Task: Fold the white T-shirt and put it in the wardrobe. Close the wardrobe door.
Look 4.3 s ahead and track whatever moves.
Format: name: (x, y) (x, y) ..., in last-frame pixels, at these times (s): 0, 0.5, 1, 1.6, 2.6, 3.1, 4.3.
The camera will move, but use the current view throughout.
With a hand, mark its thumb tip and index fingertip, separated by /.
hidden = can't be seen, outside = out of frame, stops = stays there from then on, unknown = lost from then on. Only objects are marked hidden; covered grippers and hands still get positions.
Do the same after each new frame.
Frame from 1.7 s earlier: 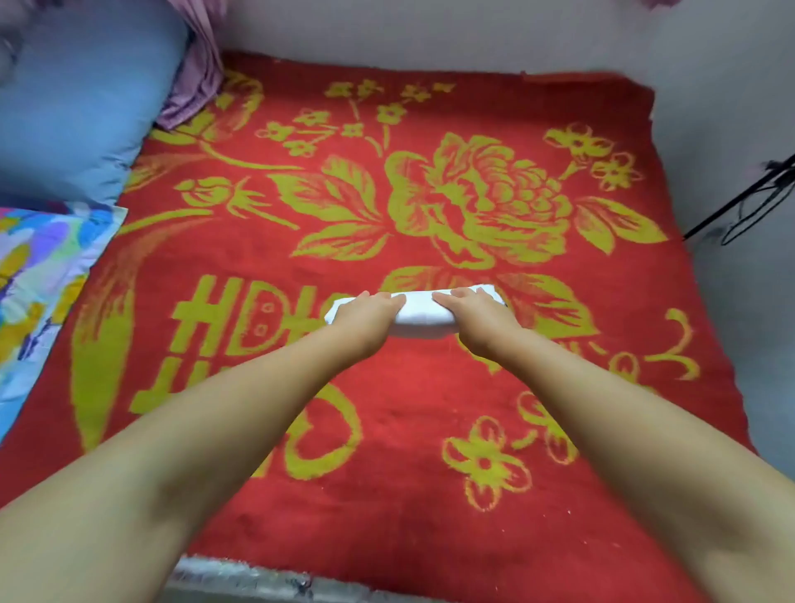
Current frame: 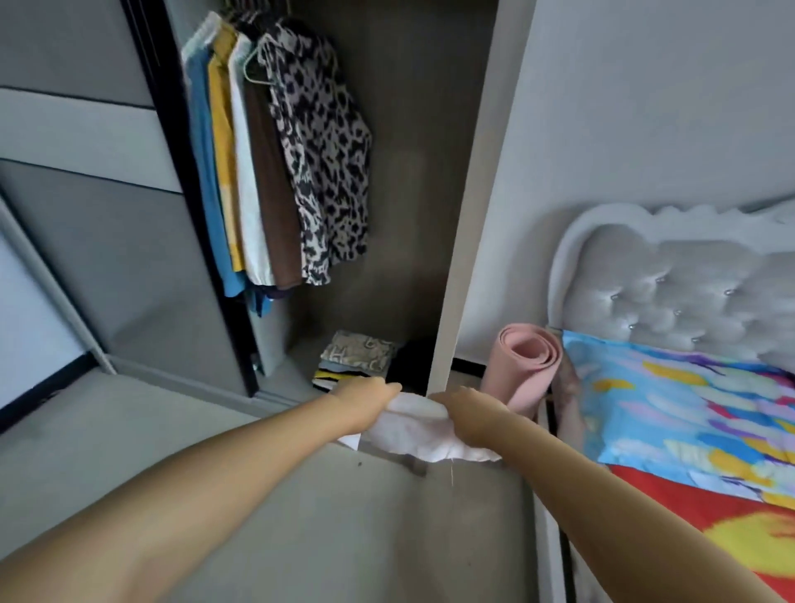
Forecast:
folded white T-shirt: (416, 429) (371, 363) (346, 326) (351, 335) (359, 342) (348, 303) hidden

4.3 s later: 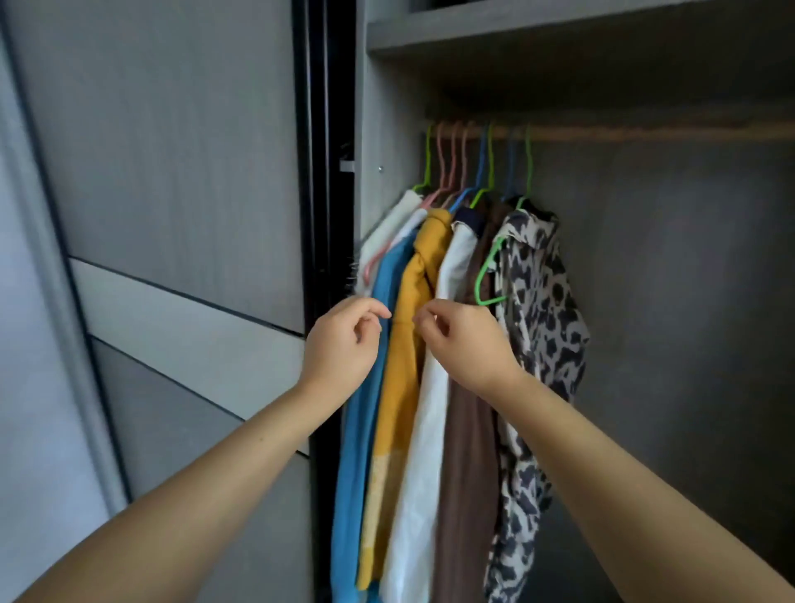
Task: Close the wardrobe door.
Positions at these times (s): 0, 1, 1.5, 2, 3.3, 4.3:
gray sliding wardrobe door with white stripe: (193, 298) (167, 276) (264, 310) (395, 304) (581, 345) (664, 381)
left hand: (365, 323)/(388, 318) (345, 354)/(350, 315) (496, 418)/(507, 360) (586, 358)/(657, 247) (776, 416)/outside outside
right hand: (423, 313)/(416, 323) (349, 249)/(380, 199) (514, 278)/(562, 222) (617, 424)/(658, 351) (718, 452)/outside outside

